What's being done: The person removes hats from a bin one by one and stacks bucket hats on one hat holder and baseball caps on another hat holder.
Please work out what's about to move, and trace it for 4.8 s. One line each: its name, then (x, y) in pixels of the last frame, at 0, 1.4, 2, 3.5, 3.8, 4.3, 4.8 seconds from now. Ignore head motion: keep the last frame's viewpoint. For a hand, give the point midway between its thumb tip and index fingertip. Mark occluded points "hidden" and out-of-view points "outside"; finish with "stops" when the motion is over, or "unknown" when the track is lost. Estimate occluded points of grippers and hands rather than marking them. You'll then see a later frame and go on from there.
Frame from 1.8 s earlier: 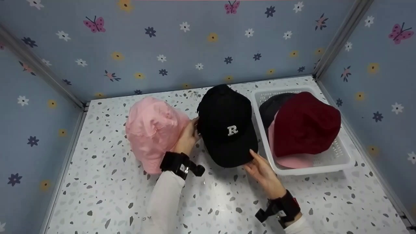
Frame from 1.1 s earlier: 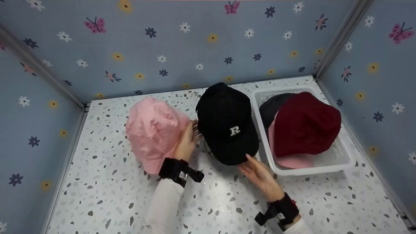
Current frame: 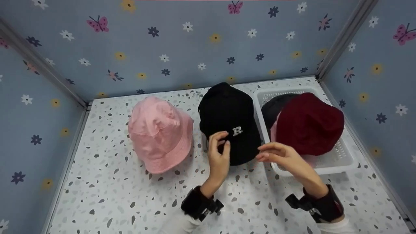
maroon bucket hat: (309, 124) (309, 124) (309, 124) (303, 127) (304, 125) (302, 120) (301, 116)
left hand: (223, 135) (270, 156) (272, 158) (272, 159) (272, 159) (271, 159) (267, 159)
right hand: (256, 151) (298, 114) (313, 106) (316, 122) (318, 118) (318, 112) (318, 107)

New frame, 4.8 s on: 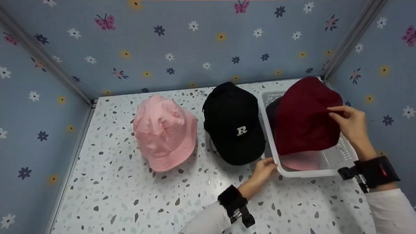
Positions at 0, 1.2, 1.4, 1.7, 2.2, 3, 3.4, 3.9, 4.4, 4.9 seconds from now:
maroon bucket hat: (307, 117) (302, 118) (299, 120) (294, 125) (284, 131) (277, 136) (262, 133) (241, 125) (228, 122) (219, 128)
left hand: (271, 159) (260, 137) (260, 136) (259, 139) (256, 141) (252, 142) (244, 142) (232, 143) (231, 145) (232, 155)
right hand: (324, 108) (325, 109) (324, 111) (319, 113) (307, 117) (301, 118) (297, 120) (267, 139) (248, 144) (243, 144)

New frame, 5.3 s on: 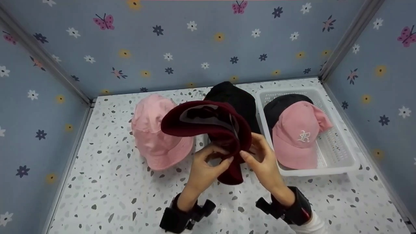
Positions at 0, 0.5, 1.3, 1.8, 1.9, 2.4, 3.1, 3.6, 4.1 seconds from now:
maroon bucket hat: (216, 129) (212, 135) (191, 125) (176, 103) (170, 98) (151, 88) (148, 93) (148, 104) (151, 110)
left hand: (225, 153) (207, 143) (161, 141) (136, 127) (132, 125) (109, 107) (106, 102) (111, 110) (116, 114)
right hand: (238, 140) (235, 137) (228, 128) (220, 111) (219, 106) (202, 80) (190, 75) (184, 89) (184, 96)

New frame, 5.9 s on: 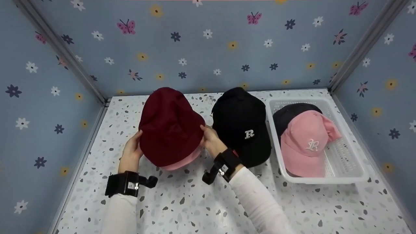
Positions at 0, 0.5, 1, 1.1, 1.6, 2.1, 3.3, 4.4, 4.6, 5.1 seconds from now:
right hand: (195, 120) (196, 126) (194, 130) (192, 133) (194, 137) (196, 132) (196, 137) (226, 136) (241, 130) (272, 117)

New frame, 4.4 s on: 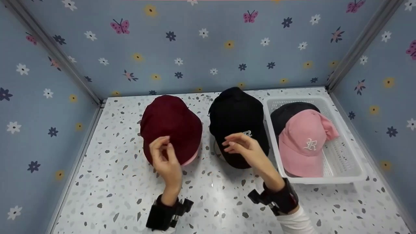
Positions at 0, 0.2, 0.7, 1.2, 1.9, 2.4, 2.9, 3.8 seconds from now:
left hand: (165, 137) (191, 137) (240, 143) (267, 147) (273, 157) (278, 164) stops
right hand: (223, 138) (238, 131) (269, 117) (282, 111) (301, 105) (306, 103) (305, 109) (306, 113)

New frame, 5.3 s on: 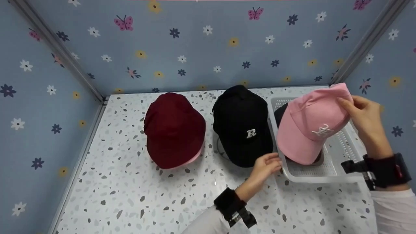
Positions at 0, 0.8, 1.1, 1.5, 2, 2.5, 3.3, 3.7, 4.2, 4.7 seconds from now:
pink baseball cap with white emblem: (312, 123) (303, 127) (298, 127) (292, 126) (287, 121) (277, 109) (263, 104) (260, 105) (259, 110) (260, 107)
left hand: (274, 156) (269, 147) (264, 147) (259, 147) (253, 144) (244, 138) (236, 136) (235, 135) (216, 102) (220, 90)
right hand: (333, 96) (325, 99) (319, 97) (318, 95) (317, 98) (317, 109) (280, 130) stops

